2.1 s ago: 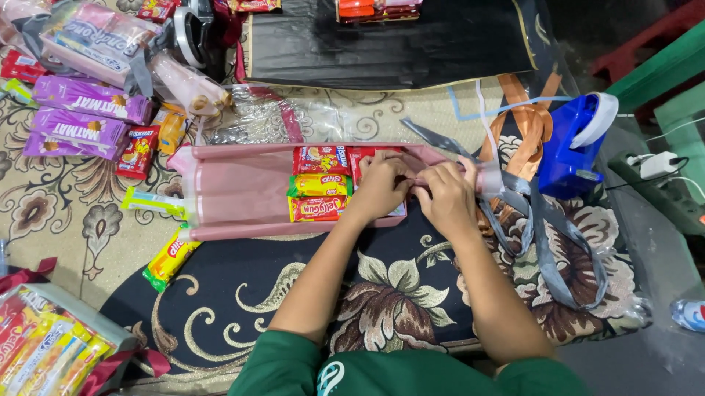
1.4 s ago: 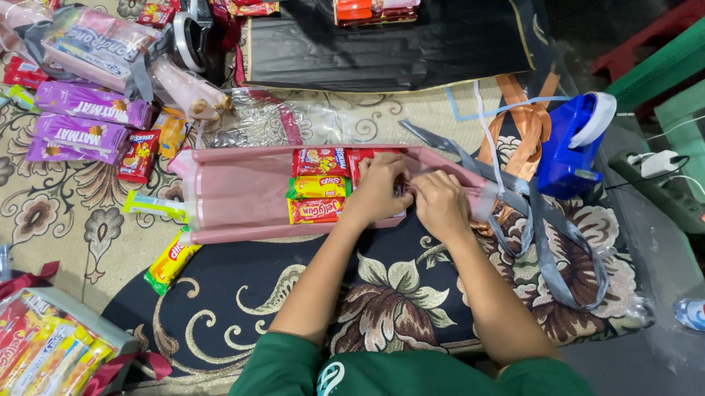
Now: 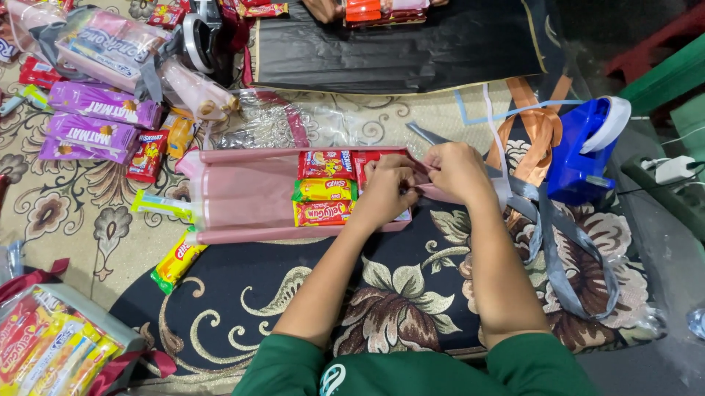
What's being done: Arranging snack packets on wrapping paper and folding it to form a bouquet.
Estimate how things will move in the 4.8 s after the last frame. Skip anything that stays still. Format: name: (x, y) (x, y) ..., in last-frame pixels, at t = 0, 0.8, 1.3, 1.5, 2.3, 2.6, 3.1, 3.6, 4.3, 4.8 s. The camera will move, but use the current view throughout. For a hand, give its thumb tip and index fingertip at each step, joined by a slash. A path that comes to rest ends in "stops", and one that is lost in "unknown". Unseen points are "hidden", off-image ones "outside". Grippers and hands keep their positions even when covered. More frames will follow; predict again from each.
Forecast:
pink paper snack bouquet: (329, 192) (330, 193) (329, 192) (330, 193) (328, 209) stops
left hand: (412, 195)/(410, 190) (414, 195)/(414, 189) (384, 158)/(388, 139) (396, 163)/(385, 147) (407, 220)/(404, 202) (407, 220)/(406, 201) (408, 216)/(406, 208) (412, 214)/(403, 210) (416, 208)/(418, 205) (412, 208)/(418, 210)
right hand: (433, 174)/(427, 169) (426, 194)/(412, 180) (423, 186)/(415, 183) (423, 189)/(417, 189) (431, 215)/(425, 197) (422, 217)/(416, 201) (418, 222)/(411, 189) (426, 219)/(420, 195) (423, 219)/(420, 196) (417, 214)/(417, 203)

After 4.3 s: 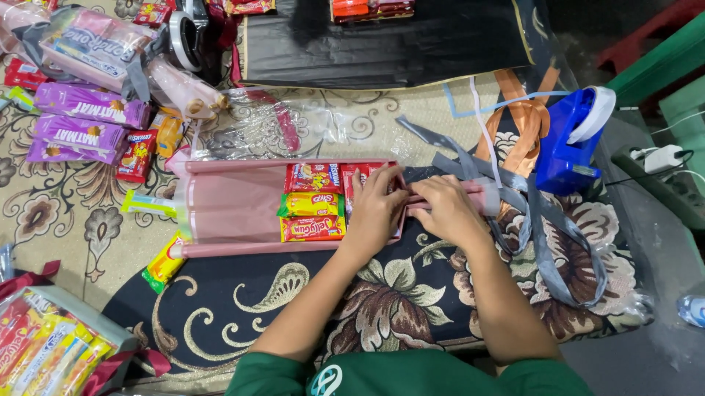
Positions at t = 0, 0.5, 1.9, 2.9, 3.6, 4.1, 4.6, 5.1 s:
left hand: (406, 202)/(408, 198) (402, 202)/(408, 203) (400, 215)/(400, 195) (399, 214)/(401, 196) (399, 213)/(399, 196) (400, 210)/(401, 199) (401, 204)/(399, 196) (400, 213)/(399, 186)
right hand: (413, 212)/(410, 190) (408, 207)/(407, 196) (486, 183)/(489, 175) (473, 183)/(479, 177) (475, 196)/(480, 192) (414, 216)/(412, 199) (409, 201)/(416, 205) (410, 200)/(415, 206)

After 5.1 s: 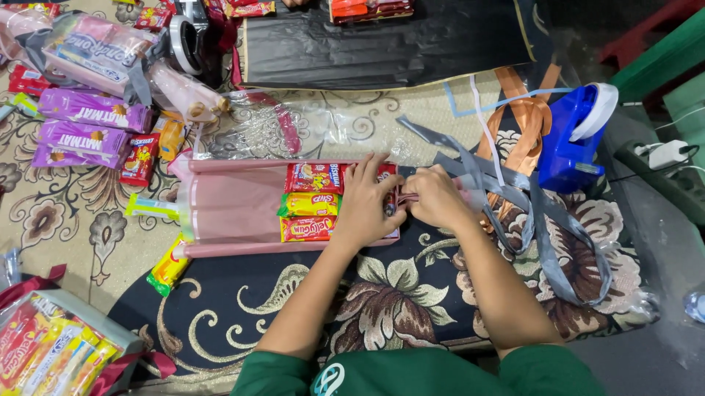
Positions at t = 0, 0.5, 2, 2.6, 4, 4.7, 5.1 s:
left hand: (401, 213)/(400, 186) (400, 209)/(395, 196) (399, 197)/(397, 197) stops
right hand: (411, 200)/(416, 205) (411, 199)/(419, 206) (595, 161)/(597, 159) (602, 150)/(602, 159) (572, 193)/(575, 198) (555, 180)/(554, 184) (407, 190)/(404, 183)

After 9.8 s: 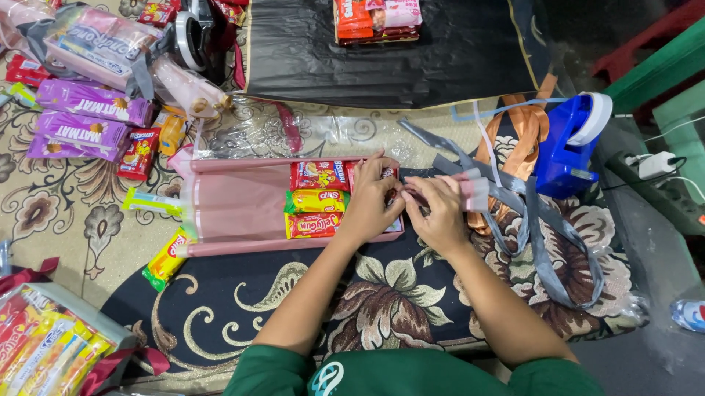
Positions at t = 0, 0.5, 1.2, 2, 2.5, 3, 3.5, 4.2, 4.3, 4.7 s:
left hand: (402, 201)/(400, 196) (400, 200)/(398, 196) (400, 200)/(395, 195) (401, 200)/(396, 192) (402, 199)/(395, 192) (400, 200)/(395, 191) (401, 199)/(399, 189) (400, 200)/(394, 184) stops
right hand: (404, 194)/(405, 179) (409, 187)/(406, 183) (407, 184)/(401, 183) (400, 187)/(403, 186) (395, 188)/(401, 188) (395, 190)/(404, 185) (414, 178)/(405, 170) (407, 191)/(405, 192) (407, 192)/(406, 192) (411, 198)/(413, 199)

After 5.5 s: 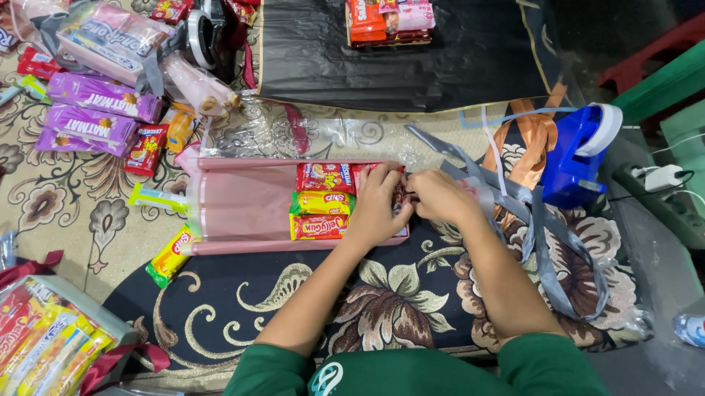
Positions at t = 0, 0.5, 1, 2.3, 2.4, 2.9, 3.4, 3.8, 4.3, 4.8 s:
pink paper snack bouquet: (327, 205) (327, 204) (328, 204) (328, 204) (327, 204) (330, 204) (329, 206) (331, 207) (349, 205) (385, 162)
left hand: (408, 204)/(402, 188) (411, 201)/(402, 180) (412, 200)/(401, 170) (408, 193)/(405, 167) (409, 193)/(404, 167) (431, 215)/(436, 191) (387, 286)/(381, 263) (338, 269)/(333, 252) (343, 254)/(352, 245) (372, 181)/(363, 184)
right hand: (417, 205)/(425, 203) (425, 197)/(415, 177) (402, 173)/(401, 160) (417, 201)/(435, 206) (418, 202)/(430, 205) (430, 199)/(426, 189) (387, 162)/(390, 161) (342, 170)/(360, 176) (361, 181)/(377, 188) (413, 171)/(403, 180)

